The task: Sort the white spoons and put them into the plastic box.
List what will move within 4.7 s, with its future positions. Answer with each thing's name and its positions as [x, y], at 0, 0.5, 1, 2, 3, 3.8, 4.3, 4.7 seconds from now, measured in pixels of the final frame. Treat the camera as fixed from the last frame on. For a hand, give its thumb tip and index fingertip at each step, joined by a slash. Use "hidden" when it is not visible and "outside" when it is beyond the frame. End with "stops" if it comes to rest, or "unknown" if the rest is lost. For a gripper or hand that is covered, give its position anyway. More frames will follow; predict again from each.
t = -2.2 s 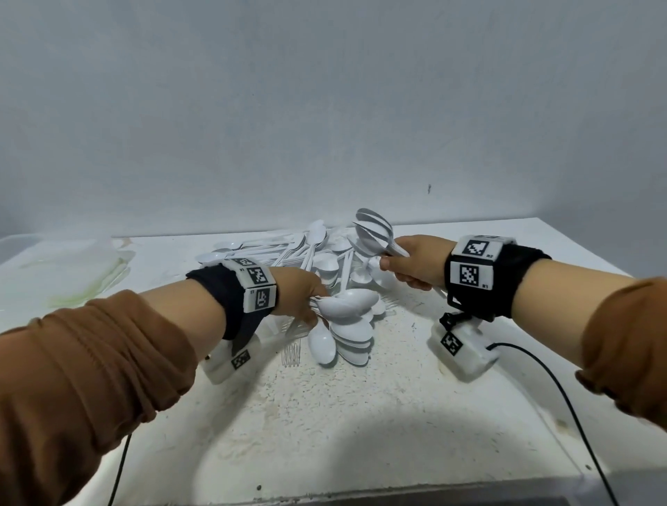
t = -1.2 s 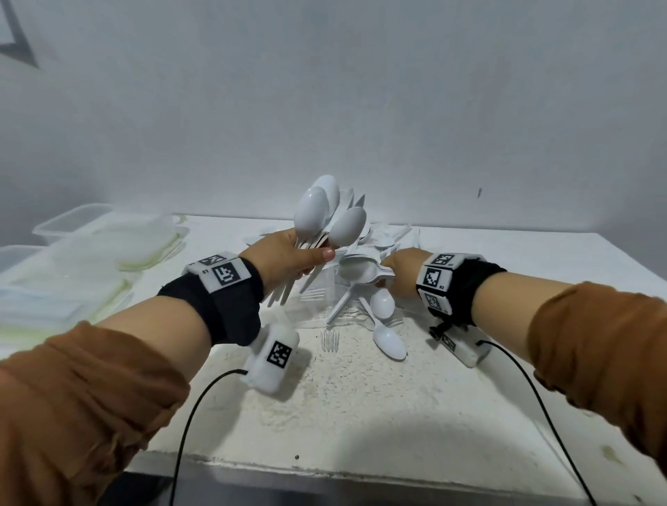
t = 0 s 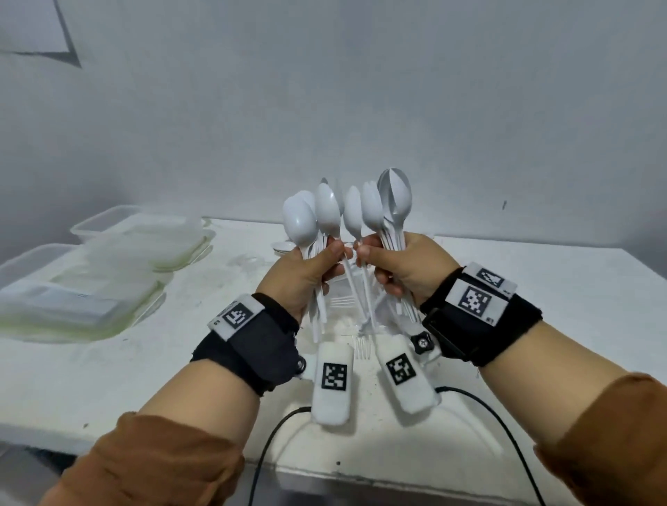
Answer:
bunch of white plastic spoons: [316, 232] [295, 245] [274, 242] [206, 214] [232, 215] [172, 201] [157, 202] [156, 203]
bunch of white plastic spoons: [388, 224] [362, 236] [351, 232] [298, 219] [299, 225] [255, 212] [233, 222] [235, 220]
left hand: [339, 242]/[341, 245] [324, 253]/[330, 248] [309, 254]/[314, 248] [238, 216]/[235, 217] [270, 226]/[274, 229] [196, 208]/[216, 216] [189, 216]/[203, 227] [189, 216]/[200, 220]
right hand: [355, 246]/[362, 247] [326, 259]/[337, 256] [313, 260]/[320, 258] [264, 247]/[265, 245] [273, 258]/[285, 256] [238, 226]/[227, 229] [216, 235]/[212, 245] [221, 232]/[213, 235]

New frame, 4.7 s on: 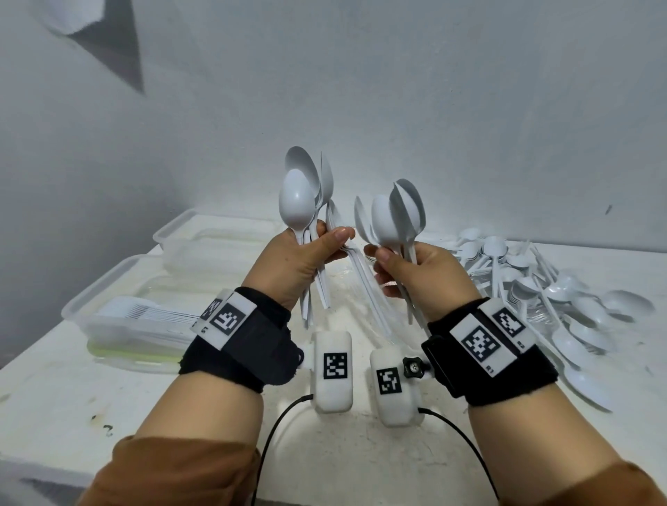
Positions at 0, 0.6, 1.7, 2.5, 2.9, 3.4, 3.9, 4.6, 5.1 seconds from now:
bunch of white plastic spoons: [306, 214] [321, 212] [324, 202] [328, 210] [331, 209] [330, 207] [331, 205] [336, 206] [328, 204]
bunch of white plastic spoons: [396, 235] [392, 235] [409, 223] [414, 226] [421, 224] [423, 220] [421, 219] [405, 226] [414, 219]
left hand: [352, 231]/[350, 233] [370, 233]/[361, 238] [375, 221]/[369, 229] [364, 221]/[368, 230] [377, 227]/[374, 232] [373, 220]/[371, 228] [372, 217]/[369, 222] [373, 225]/[370, 230] [373, 217]/[369, 220]
right hand: [375, 247]/[369, 251] [368, 249]/[373, 263] [387, 235]/[382, 242] [391, 232]/[379, 240] [403, 235]/[395, 250] [405, 226]/[408, 245] [404, 223]/[395, 231] [381, 235]/[376, 250] [393, 218]/[382, 228]

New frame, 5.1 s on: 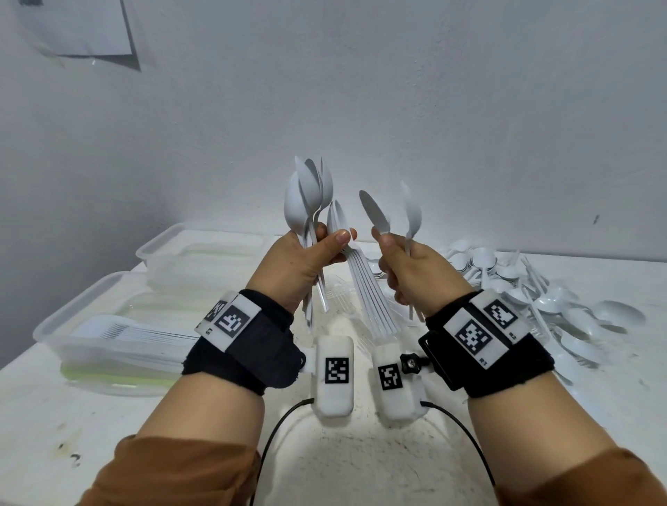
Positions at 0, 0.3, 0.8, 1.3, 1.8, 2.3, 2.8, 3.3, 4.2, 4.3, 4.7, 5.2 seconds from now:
bunch of white plastic spoons: [308, 218] [303, 217] [306, 216] [284, 213] [248, 210] [240, 208] [266, 204] [284, 215] [268, 222] [267, 223] [256, 225] [255, 223]
bunch of white plastic spoons: [396, 232] [390, 230] [356, 258] [338, 260] [303, 253] [296, 251] [353, 230] [353, 237] [319, 233] [317, 232] [306, 231] [329, 230]
left hand: [354, 230]/[351, 234] [354, 234]/[346, 243] [352, 228]/[350, 232] [328, 225]/[325, 232] [295, 227]/[292, 234] [291, 220]/[288, 229] [300, 207]/[299, 231] [292, 205]/[314, 231] [298, 222]/[303, 236] [300, 223]/[303, 237] [293, 232]/[297, 241] [279, 219]/[290, 231]
right hand: [376, 231]/[365, 242] [377, 237]/[373, 236] [363, 250]/[353, 252] [355, 231]/[359, 232] [325, 231]/[304, 231] [297, 248]/[279, 258] [356, 229]/[337, 239] [356, 237]/[334, 244] [316, 237]/[306, 235] [311, 236]/[304, 235] [302, 232]/[297, 240] [328, 233]/[309, 234]

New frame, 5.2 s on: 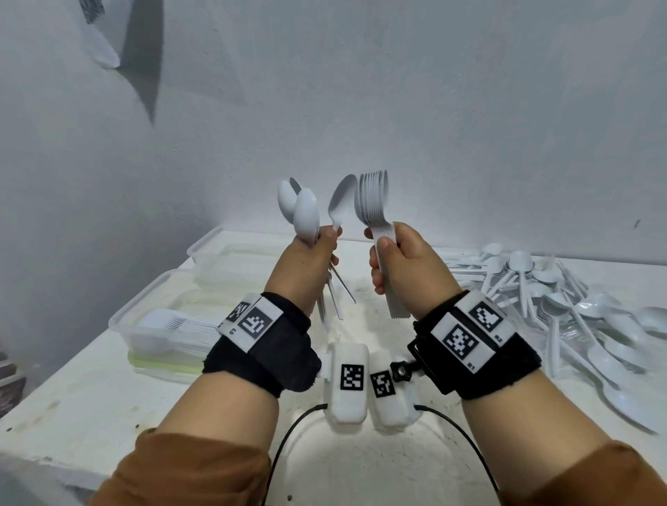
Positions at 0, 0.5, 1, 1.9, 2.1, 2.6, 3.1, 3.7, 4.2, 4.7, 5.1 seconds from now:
bunch of white plastic spoons: [312, 225] [323, 209] [353, 201] [330, 205] [307, 191] [232, 169] [159, 161] [150, 153] [178, 157] [184, 141] [191, 130]
bunch of white plastic spoons: [382, 233] [372, 221] [391, 215] [380, 214] [355, 201] [273, 177] [218, 169] [205, 170] [213, 179] [228, 166] [248, 155]
left hand: [333, 222]/[345, 233] [349, 214]/[358, 224] [373, 217]/[382, 224] [351, 210]/[352, 224] [340, 191]/[333, 215] [259, 180]/[255, 191] [187, 158]/[187, 168] [170, 143]/[186, 170] [190, 148]/[201, 161] [209, 142]/[206, 155] [192, 99]/[201, 113]
right hand: [380, 235]/[364, 236] [365, 228]/[357, 225] [385, 219]/[379, 218] [376, 221]/[363, 221] [347, 208]/[339, 208] [261, 180]/[254, 183] [218, 172]/[199, 171] [196, 175]/[185, 172] [200, 190]/[193, 188] [208, 173]/[207, 171] [239, 165]/[231, 160]

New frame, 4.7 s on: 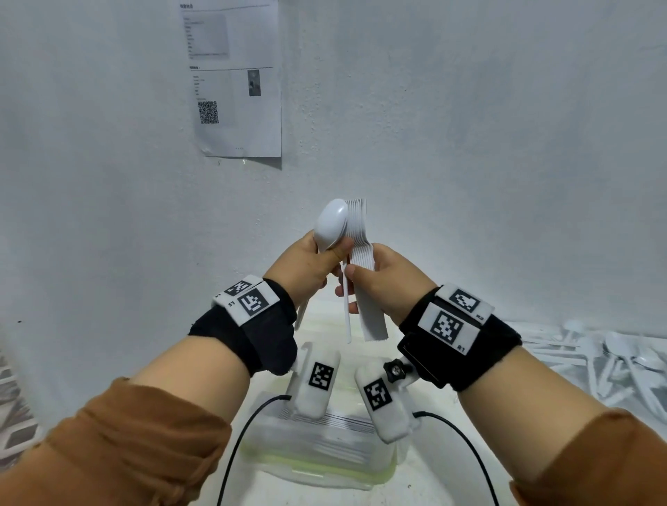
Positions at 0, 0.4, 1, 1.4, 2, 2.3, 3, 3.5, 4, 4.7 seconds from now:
bunch of white plastic spoons: [329, 236] [339, 227] [370, 233] [377, 260] [332, 247] [302, 246] hidden hidden hidden hidden
bunch of white plastic spoons: [362, 257] [383, 248] [403, 263] [392, 259] [353, 245] [344, 243] [302, 248] [302, 271] [307, 310] [309, 360]
left hand: [350, 237]/[348, 249] [356, 206]/[339, 210] [377, 222]/[376, 231] [372, 230]/[388, 242] [325, 220]/[335, 227] [296, 218]/[303, 227] [273, 225]/[280, 225] [270, 233]/[280, 227] [276, 288]/[281, 293] [270, 409]/[277, 352]
right hand: [344, 263]/[339, 259] [373, 256]/[371, 253] [394, 272]/[397, 270] [384, 267]/[385, 257] [337, 263]/[337, 255] [327, 257]/[326, 254] [287, 264]/[280, 252] [290, 293]/[287, 282] [304, 329]/[295, 299] [317, 363]/[303, 344]

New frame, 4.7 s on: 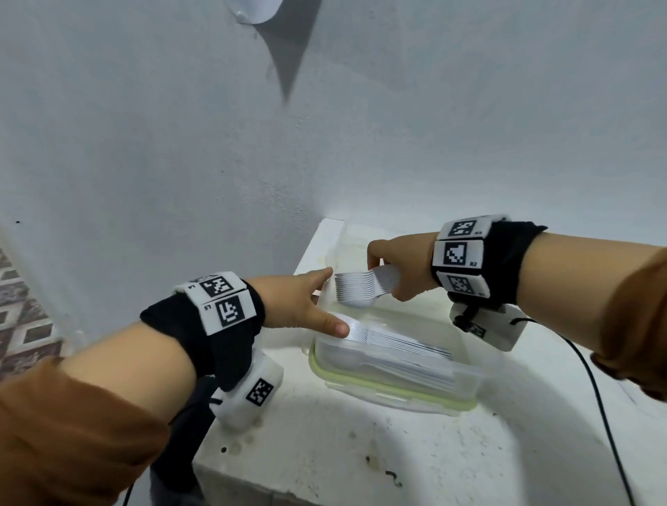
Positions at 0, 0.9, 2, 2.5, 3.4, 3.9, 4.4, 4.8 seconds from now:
bunch of white plastic spoons: [371, 284] [376, 313] [384, 329] [382, 330] [384, 331] [384, 331] hidden hidden
left hand: [349, 331]/[343, 273] [349, 335]/[326, 269] [351, 339]/[328, 267] [351, 336]/[326, 266] [368, 254]/[358, 259] [572, 260]/[550, 270] [600, 314]/[578, 303] [563, 290]/[548, 276]
right hand: [394, 288]/[374, 266] [385, 326]/[367, 295] [368, 329]/[361, 306] [367, 329]/[354, 302] [410, 256]/[430, 262] [612, 309]/[626, 313] [661, 318]/[633, 299] [627, 314]/[602, 305]

